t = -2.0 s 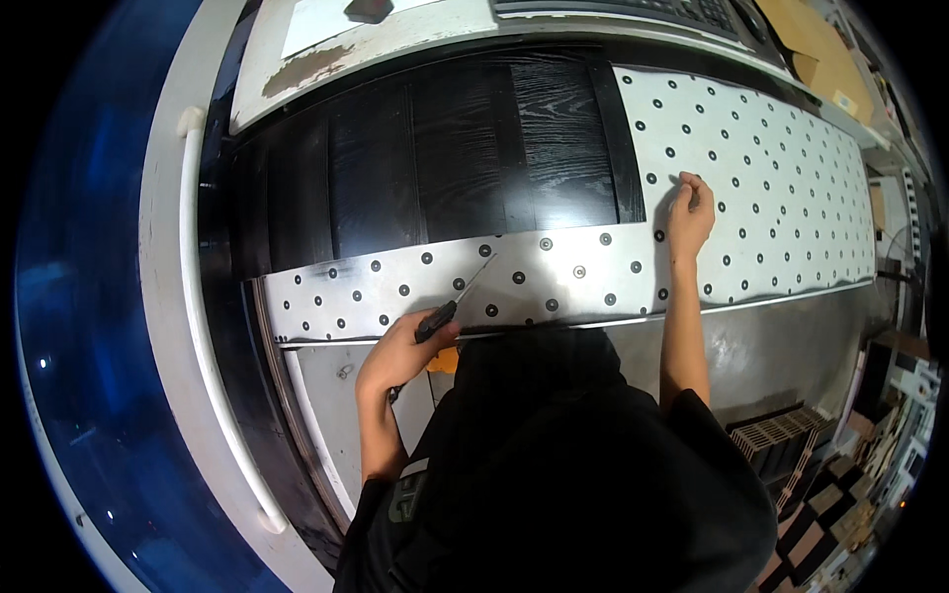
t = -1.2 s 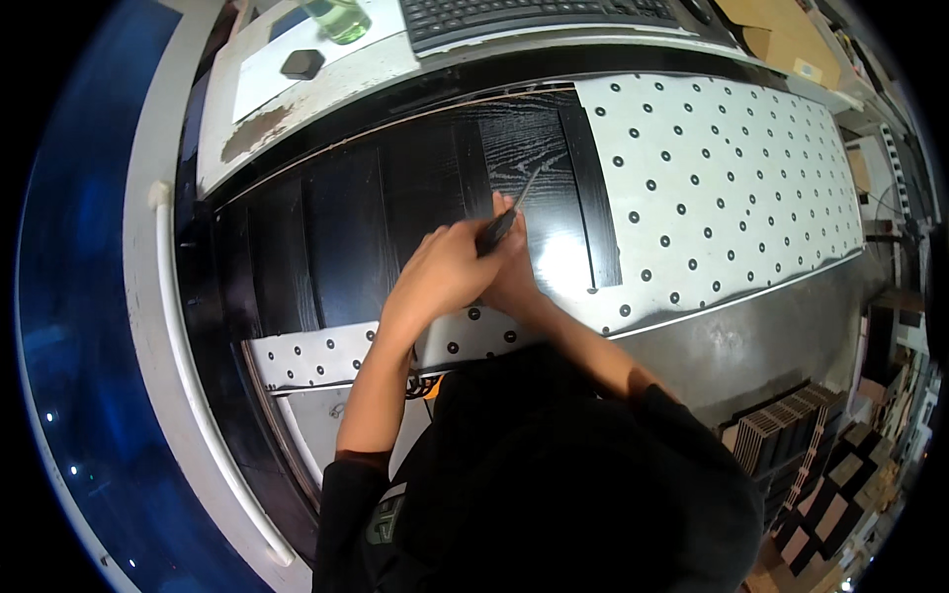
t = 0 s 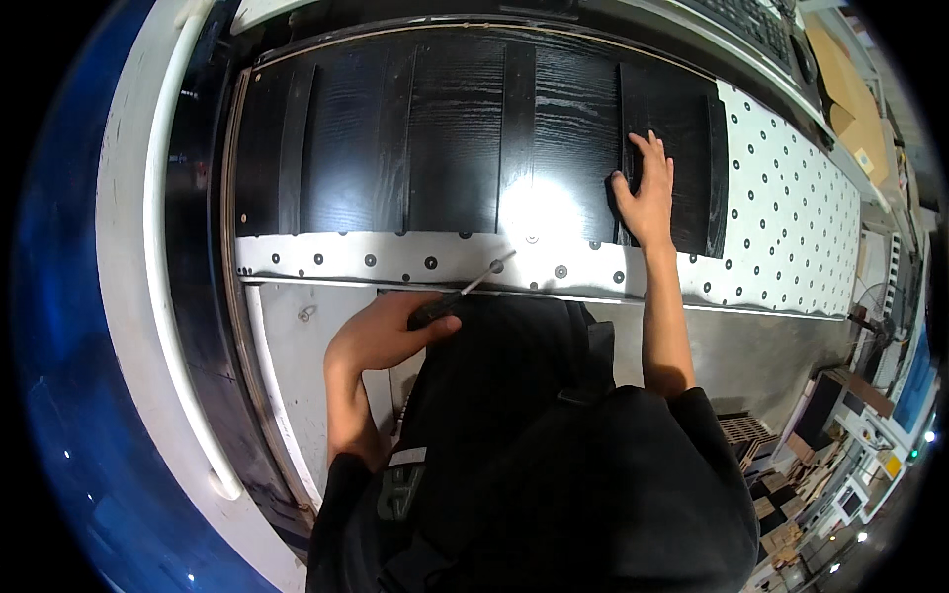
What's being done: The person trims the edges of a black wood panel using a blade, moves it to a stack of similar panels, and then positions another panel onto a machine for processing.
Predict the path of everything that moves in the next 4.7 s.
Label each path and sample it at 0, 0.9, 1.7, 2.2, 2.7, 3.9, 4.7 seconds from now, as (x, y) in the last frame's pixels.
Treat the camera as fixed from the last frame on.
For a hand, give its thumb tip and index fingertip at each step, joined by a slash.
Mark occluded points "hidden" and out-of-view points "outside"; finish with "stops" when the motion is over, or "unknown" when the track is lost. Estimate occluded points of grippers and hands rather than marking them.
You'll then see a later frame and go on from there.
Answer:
black air blow gun with metal nozzle: (434, 310) (346, 321) (392, 191) (341, 205) (358, 331) (187, 420) (187, 420)
black wood panel with slats: (486, 141) (430, 151) (439, 136) (460, 151) (421, 162) (546, 156) (640, 181)
left hand: (458, 317)/(436, 319) (359, 324)/(362, 327) (399, 193)/(393, 221) (344, 200)/(346, 214) (362, 342)/(372, 342) (232, 320)/(193, 335) (418, 241)/(397, 212)
right hand: (618, 177)/(633, 138) (503, 163)/(507, 126) (543, 182)/(550, 145) (583, 185)/(593, 146) (467, 163)/(474, 129) (624, 185)/(639, 156) (708, 225)/(725, 205)

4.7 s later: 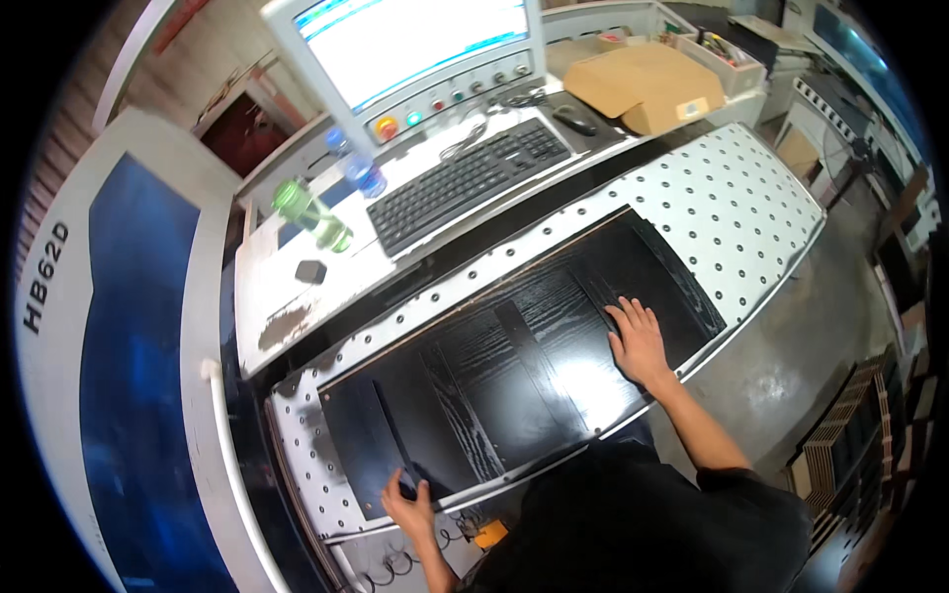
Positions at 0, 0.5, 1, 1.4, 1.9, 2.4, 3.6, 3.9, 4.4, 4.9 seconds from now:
black wood panel with slats: (522, 363) (733, 258) (756, 218) (759, 210) (756, 212) (747, 196) hidden hidden hidden hidden
left hand: (424, 484)/(400, 472) (584, 332)/(576, 317) (691, 262)/(680, 236) (686, 265)/(674, 242) (677, 330)/(664, 307) (631, 445)/(610, 431) outside outside outside outside
right hand: (613, 332)/(612, 305) (774, 289)/(780, 267) (789, 264)/(802, 247) (779, 237)/(793, 228) (785, 246)/(792, 234) (780, 238)/(788, 229) (604, 555)/(597, 557) (627, 584)/(618, 585) (485, 581)/(472, 582) outside/(252, 586)

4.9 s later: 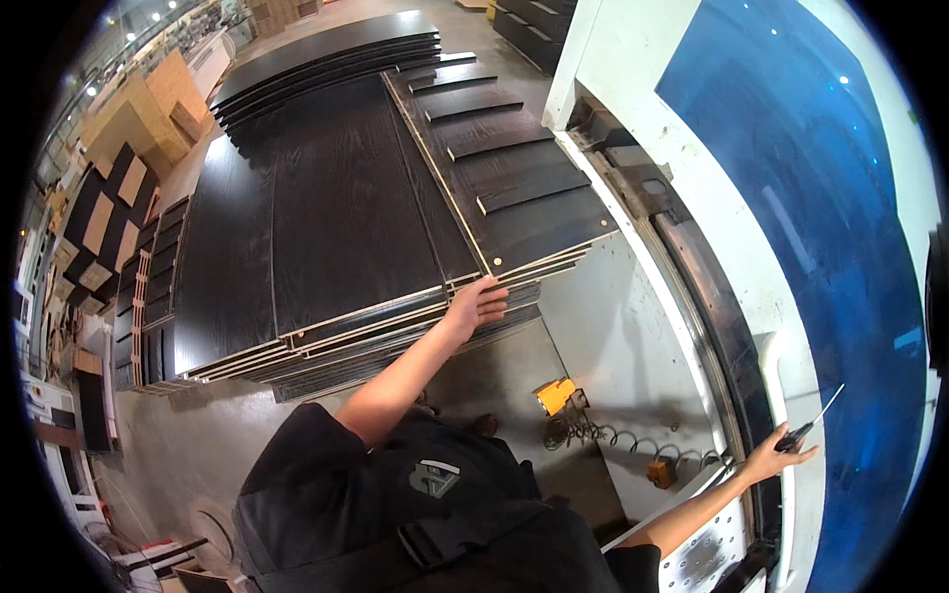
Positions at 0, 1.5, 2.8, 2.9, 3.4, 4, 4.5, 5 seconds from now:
black air blow gun with metal nozzle: (793, 439) (546, 341) (511, 283) (519, 277) (433, 369) (473, 329) (416, 298) (425, 366)
black wood panel with slats: (497, 163) (412, 232) (342, 294) (332, 300) (344, 292) (345, 292) (331, 288) (327, 289)
left hand: (486, 276)/(497, 282) (300, 365)/(319, 374) (235, 453)/(247, 461) (214, 450)/(228, 466) (188, 403)/(189, 422) (185, 393)/(174, 407) (273, 317)/(245, 312) (285, 308)/(250, 300)
right hand: (786, 422)/(812, 441) (533, 341)/(539, 350) (498, 285)/(506, 289) (508, 278)/(517, 283) (429, 378)/(434, 372) (460, 340)/(465, 338) (412, 310)/(424, 310) (422, 371)/(431, 364)

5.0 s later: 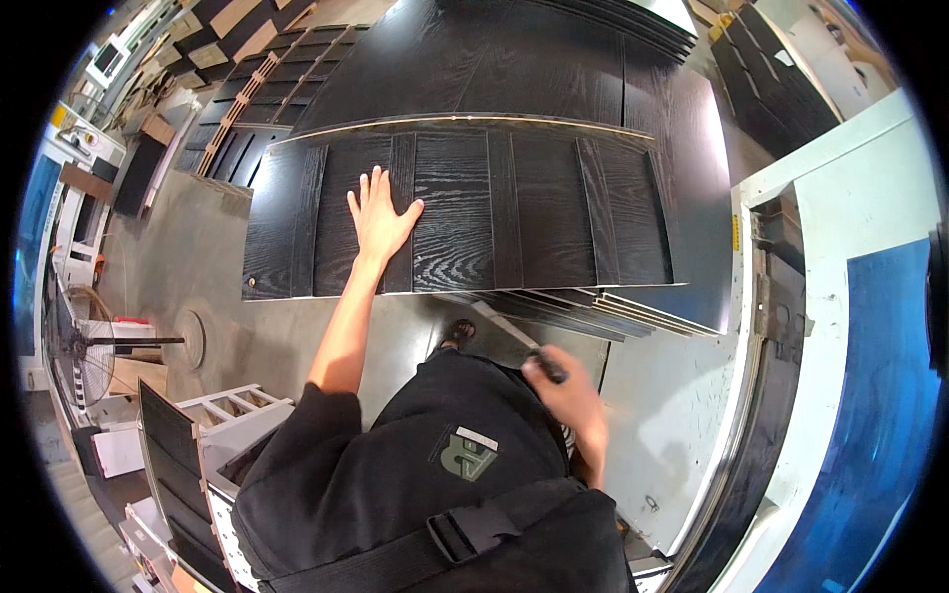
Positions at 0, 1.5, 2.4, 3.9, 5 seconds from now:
black air blow gun with metal nozzle: (547, 365) (714, 580) hidden (728, 580) (728, 580)
black wood panel with slats: (467, 208) (473, 204) (428, 217) (524, 508) outside
left hand: (417, 203)/(380, 173) (410, 195)/(372, 164) (262, 217)/(241, 223) (621, 273)/(609, 251) outside
right hand: (537, 364)/(543, 357) (728, 524)/(731, 540) (671, 276)/(693, 282) outside (281, 550)/(281, 524)

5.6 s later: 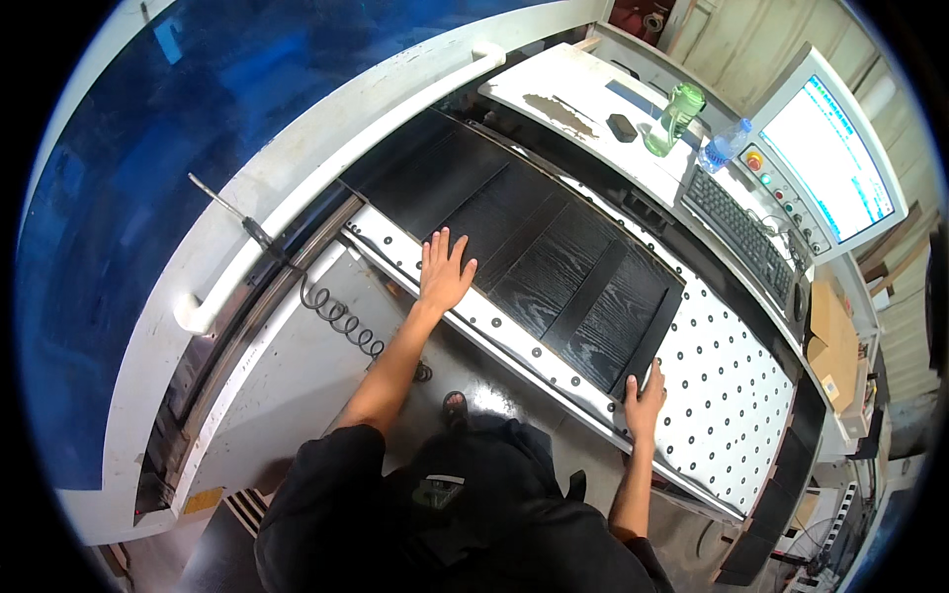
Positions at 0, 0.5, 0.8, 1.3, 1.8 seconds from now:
black wood panel with slats: (526, 252) (521, 250) (532, 231) (536, 220) (541, 225)
left hand: (474, 263)/(461, 235) (452, 209)/(441, 188) (446, 188)/(433, 169) (450, 178)/(437, 163) (448, 175)/(435, 160)
right hand: (635, 377)/(656, 361) (630, 359)/(655, 345) (624, 327)/(649, 311) (632, 309)/(651, 294) (629, 306)/(649, 291)

